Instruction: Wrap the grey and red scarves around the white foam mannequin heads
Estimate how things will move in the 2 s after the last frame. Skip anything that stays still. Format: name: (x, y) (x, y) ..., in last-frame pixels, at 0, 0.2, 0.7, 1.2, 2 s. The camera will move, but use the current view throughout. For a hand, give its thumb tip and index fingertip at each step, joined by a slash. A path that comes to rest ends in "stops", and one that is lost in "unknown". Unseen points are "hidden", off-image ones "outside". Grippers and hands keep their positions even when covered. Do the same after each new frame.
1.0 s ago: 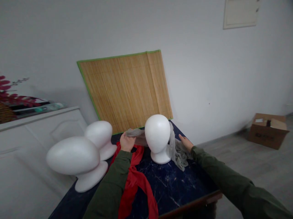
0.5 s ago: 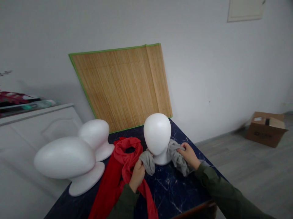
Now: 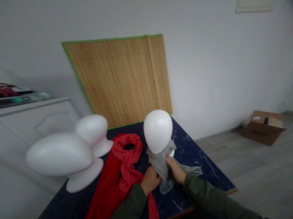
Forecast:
left hand: (164, 174)/(168, 170) (166, 175)/(171, 173) (159, 165)/(159, 163) (155, 162)/(158, 159) (159, 169)/(157, 157)
right hand: (167, 160)/(161, 158) (162, 172)/(158, 162) (170, 153)/(162, 157) (168, 162)/(165, 157) (172, 151)/(176, 144)

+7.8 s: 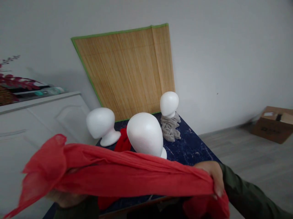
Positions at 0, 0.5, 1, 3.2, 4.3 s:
white foam mannequin head: (146, 135) (146, 135) (146, 135) (144, 139) (182, 114)
coral red scarf: hidden (127, 117) (125, 160) (149, 169) (179, 134)

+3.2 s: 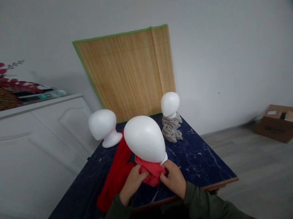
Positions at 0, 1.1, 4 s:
white foam mannequin head: (146, 141) (183, 115) (182, 116)
white foam mannequin head: (104, 127) (104, 127) (123, 140)
coral red scarf: (151, 171) (180, 135) (179, 137)
deep red scarf: (116, 173) (116, 173) (151, 188)
right hand: (163, 174)/(163, 174) (189, 137)/(189, 137) (158, 213)/(157, 208)

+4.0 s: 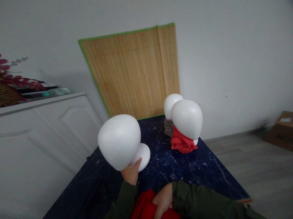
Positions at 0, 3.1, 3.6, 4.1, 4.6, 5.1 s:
deep red scarf: (149, 207) (171, 176) (157, 192) (135, 178) (136, 189) (129, 175)
right hand: outside (175, 184)/(177, 177) (153, 180)/(153, 179) (125, 190)/(124, 187) (139, 172)/(140, 179) (148, 163)/(146, 153)

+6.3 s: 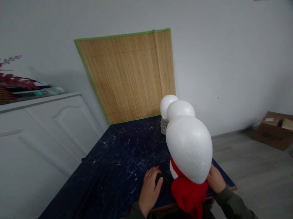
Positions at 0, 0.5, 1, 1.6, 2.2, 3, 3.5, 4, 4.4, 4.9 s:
left hand: (161, 179)/(163, 175) (160, 183)/(160, 172) (161, 183)/(161, 174) (160, 183)/(161, 174) (160, 183)/(160, 171) (162, 185)/(161, 173) (162, 183)/(159, 169) (162, 187)/(161, 172) stops

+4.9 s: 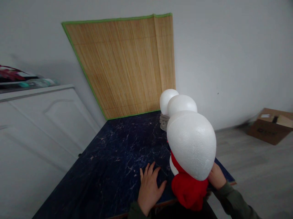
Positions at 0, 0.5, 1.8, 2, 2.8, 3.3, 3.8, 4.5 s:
white foam mannequin head: (191, 146) (191, 146) (155, 141) (137, 140) (137, 135) (136, 134) (88, 122) hidden
deep red scarf: (190, 190) (190, 190) (169, 189) (148, 184) (136, 170) (141, 169) (135, 172) (133, 174)
left hand: (161, 182)/(161, 169) (162, 182)/(159, 165) (165, 178)/(160, 163) (148, 164)/(144, 153) (113, 150)/(110, 146) (145, 153)/(139, 144) (108, 134)/(100, 132) unknown
right hand: (203, 164)/(198, 161) (203, 164)/(198, 162) (181, 164)/(177, 147) (160, 155)/(155, 145) (161, 143)/(158, 138) (155, 147)/(154, 142) (150, 157)/(148, 150) (143, 169)/(138, 166)

